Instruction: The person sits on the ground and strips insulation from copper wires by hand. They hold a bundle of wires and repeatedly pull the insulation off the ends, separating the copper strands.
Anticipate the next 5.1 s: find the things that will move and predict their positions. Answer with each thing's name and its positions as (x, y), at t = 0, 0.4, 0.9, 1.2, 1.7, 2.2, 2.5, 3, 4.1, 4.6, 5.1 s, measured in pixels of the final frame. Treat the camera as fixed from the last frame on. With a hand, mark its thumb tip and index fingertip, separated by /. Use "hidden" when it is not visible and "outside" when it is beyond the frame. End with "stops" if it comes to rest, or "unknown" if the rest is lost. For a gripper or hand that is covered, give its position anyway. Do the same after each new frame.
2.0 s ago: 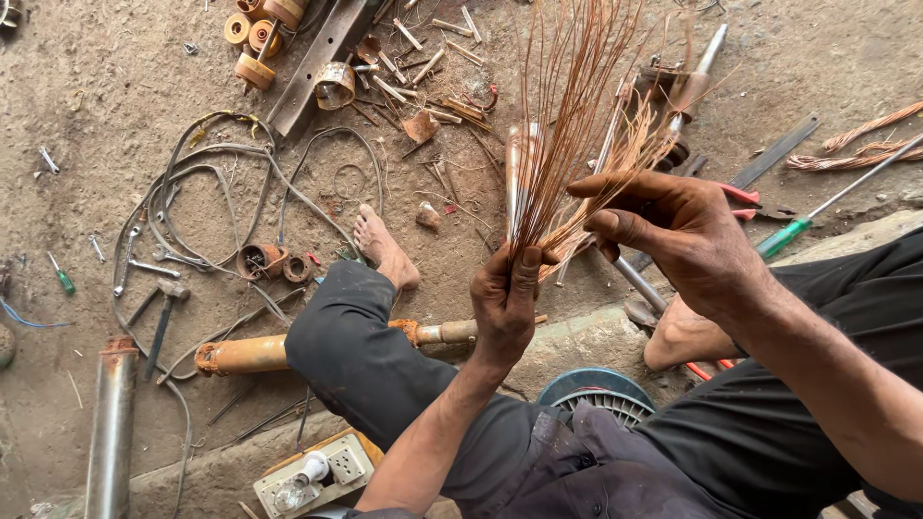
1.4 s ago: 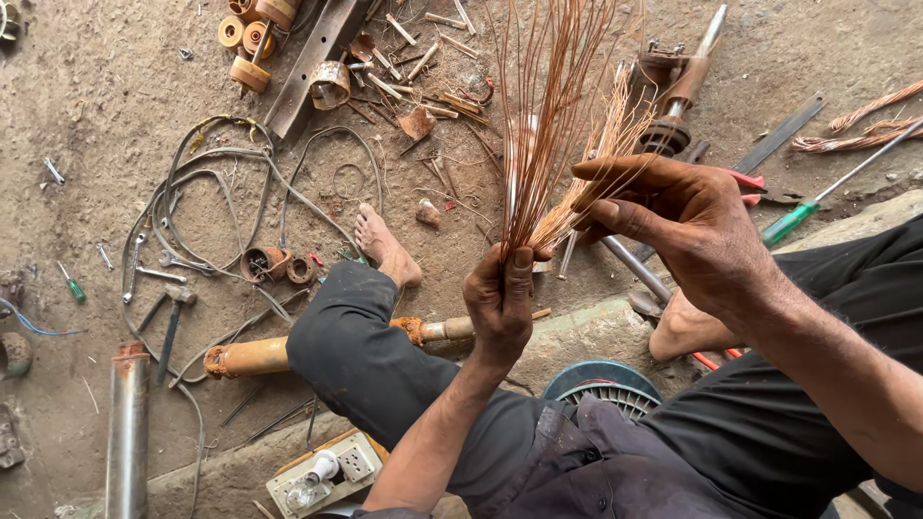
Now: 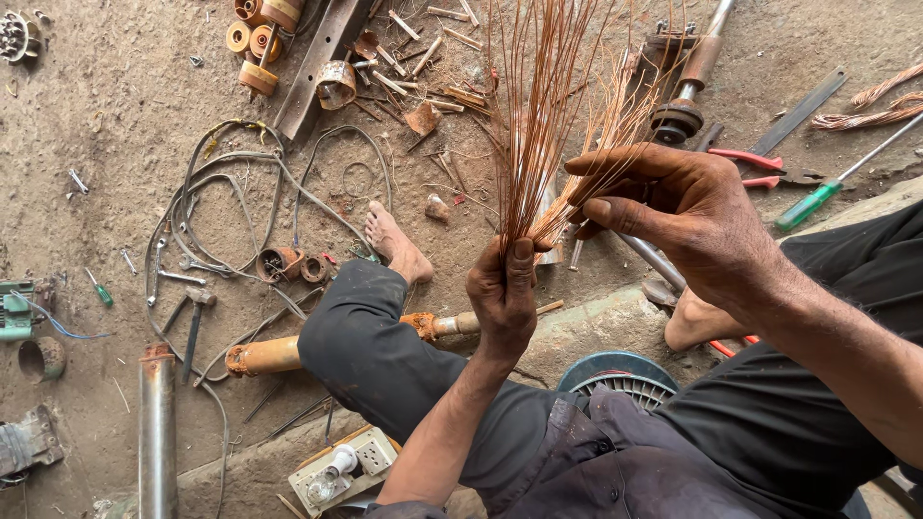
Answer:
bundle of copper wire strands: (538, 190) (538, 190) (541, 191) (542, 192) (543, 193) (543, 195) (543, 195) (543, 198) (559, 195) stops
left hand: (525, 246)/(544, 246) (525, 247)/(543, 245) (527, 247)/(544, 244) (529, 249)/(547, 245) (531, 249)/(550, 245) (533, 248)/(552, 245) (534, 249)/(550, 238) (526, 253)/(552, 247) (539, 253)/(564, 253) stops
right hand: (600, 211)/(579, 170) (600, 217)/(579, 171) (600, 218)/(579, 171) (601, 212)/(587, 173) (607, 214)/(591, 164) (659, 158)/(632, 181) (725, 111)/(671, 167) (637, 137)/(616, 155) (605, 192)/(596, 181) (605, 192)/(598, 178) (604, 189)/(609, 152)

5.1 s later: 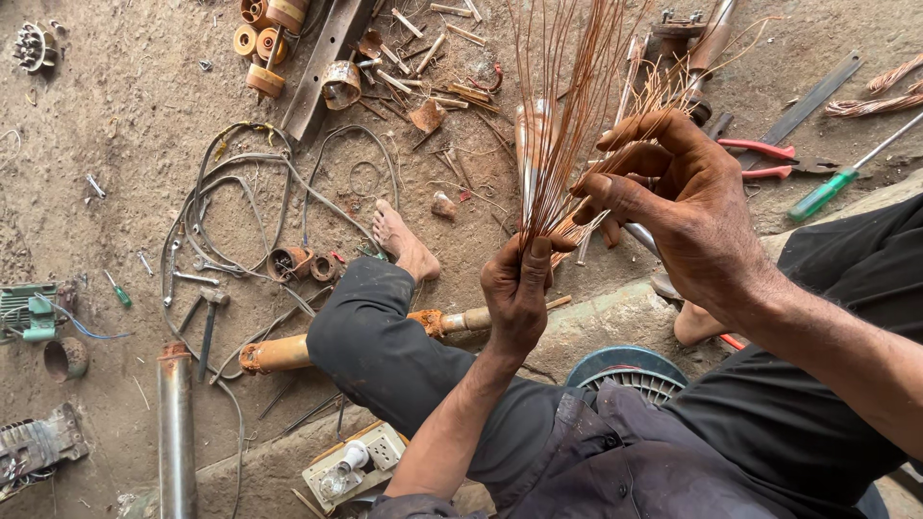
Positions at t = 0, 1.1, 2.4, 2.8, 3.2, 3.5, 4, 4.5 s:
left hand: (540, 246)/(567, 246) (539, 244)/(566, 245) (541, 246)/(569, 245) (540, 246)/(566, 234) (528, 241)/(545, 220) (524, 240)/(546, 221) (528, 238)/(557, 233) (551, 241)/(573, 233)
right hand: (603, 183)/(609, 145) (600, 197)/(601, 154) (629, 150)/(615, 147) (635, 147)/(614, 141) (632, 155)/(611, 145) (631, 161)/(614, 152) (643, 154)/(711, 77) (592, 223)/(592, 167)

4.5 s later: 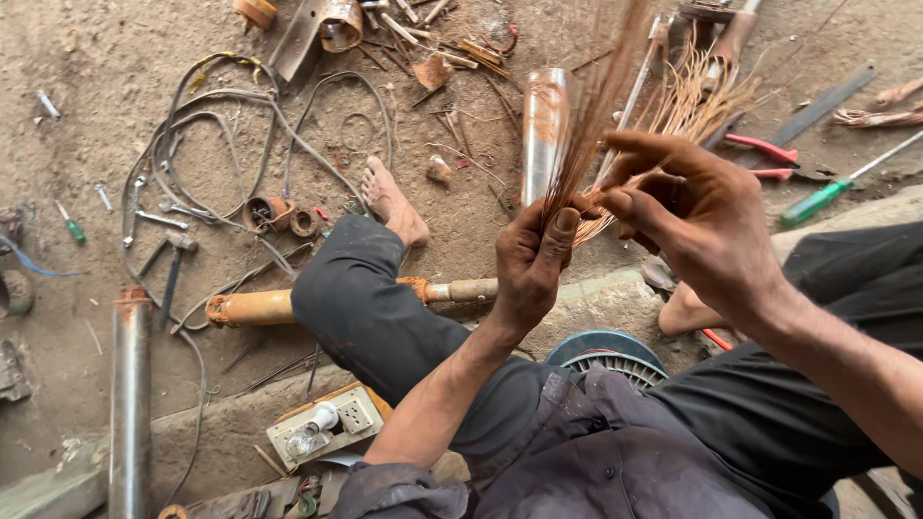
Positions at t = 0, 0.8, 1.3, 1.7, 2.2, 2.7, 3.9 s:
right hand: (616, 200)/(619, 141) (619, 181)/(611, 150) (615, 187)/(614, 161) (606, 222)/(612, 175) (641, 193)/(628, 161) (732, 107)/(713, 118) (684, 138)/(681, 94)

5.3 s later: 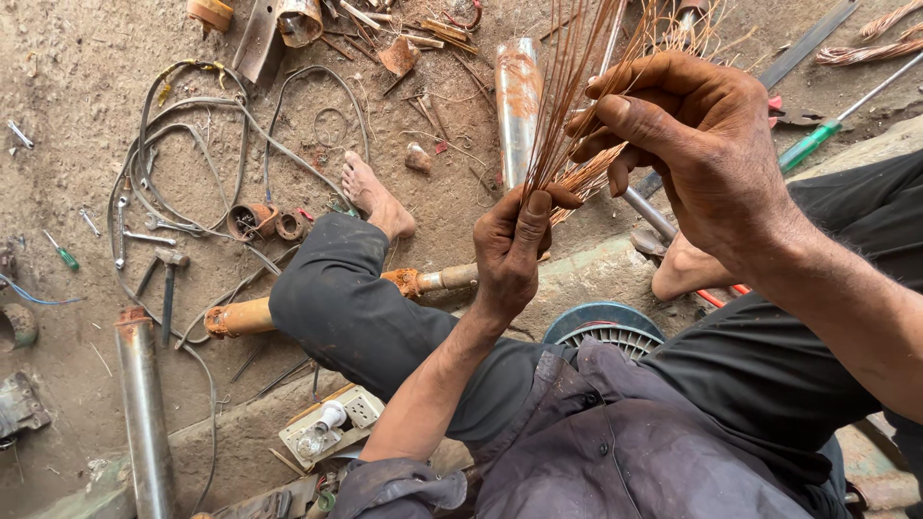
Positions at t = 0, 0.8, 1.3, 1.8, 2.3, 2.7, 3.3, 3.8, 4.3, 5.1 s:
right hand: (619, 107)/(599, 90) (621, 107)/(606, 104) (632, 111)/(632, 102) (599, 146)/(590, 112) (598, 136)/(588, 124) (599, 135)/(595, 126) (619, 115)/(619, 92) (613, 114)/(602, 87) (600, 128)/(584, 116) (606, 122)/(591, 125)

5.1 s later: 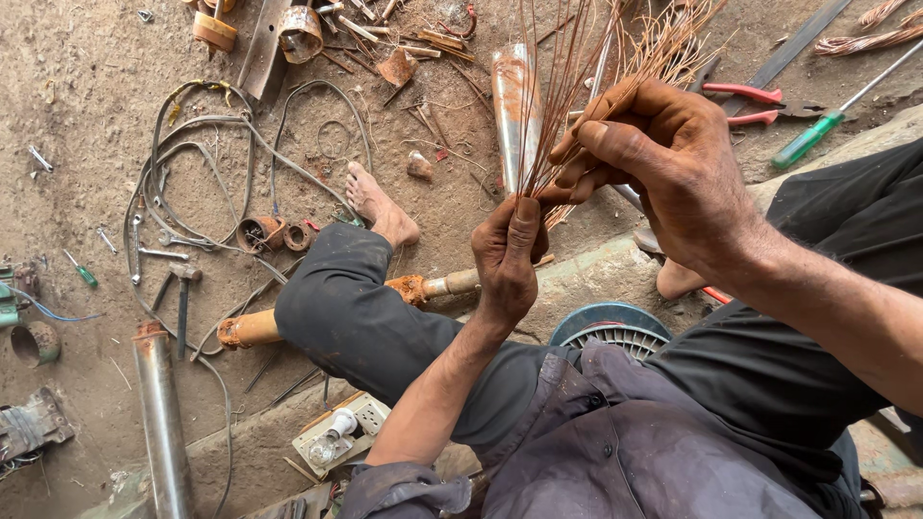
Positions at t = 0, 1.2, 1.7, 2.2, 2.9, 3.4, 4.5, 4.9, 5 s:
left hand: (527, 206)/(561, 196) (523, 212)/(561, 202) (517, 212)/(557, 200) (516, 212)/(554, 197) (508, 206)/(529, 171) (498, 208)/(531, 198) (530, 216)/(554, 193) stops
right hand: (598, 128)/(584, 131) (652, 77)/outside (644, 81)/outside (648, 77)/outside (649, 82)/(669, 14) (665, 85)/(729, 9) (581, 159)/(578, 138) (580, 159)/(567, 133) (580, 157)/(573, 124)

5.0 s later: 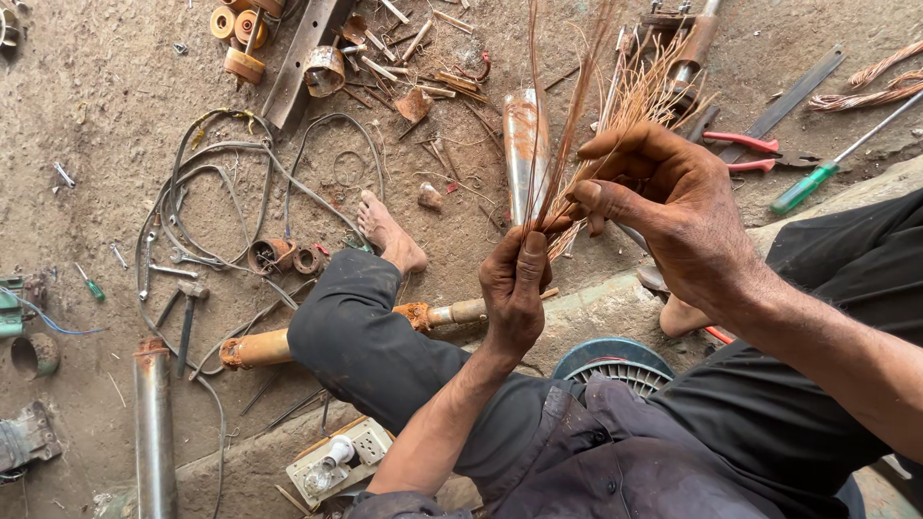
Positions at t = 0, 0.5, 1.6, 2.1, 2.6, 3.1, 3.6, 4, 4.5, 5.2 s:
left hand: (537, 240)/(561, 222) (547, 246)/(562, 225) (540, 247)/(558, 230) (542, 247)/(561, 232) (545, 245)/(572, 227) (537, 245)/(566, 226) (533, 245)/(561, 225) (532, 244)/(556, 224) (526, 240)/(543, 215) (523, 238)/(539, 214)
right hand: (592, 189)/(585, 159) (586, 192)/(578, 179) (590, 188)/(583, 178) (622, 165)/(616, 152) (628, 169)/(598, 116) (624, 165)/(608, 115) (627, 164)/(617, 120) (635, 155)/(624, 132) (632, 159)/(612, 124) (630, 163)/(625, 120)

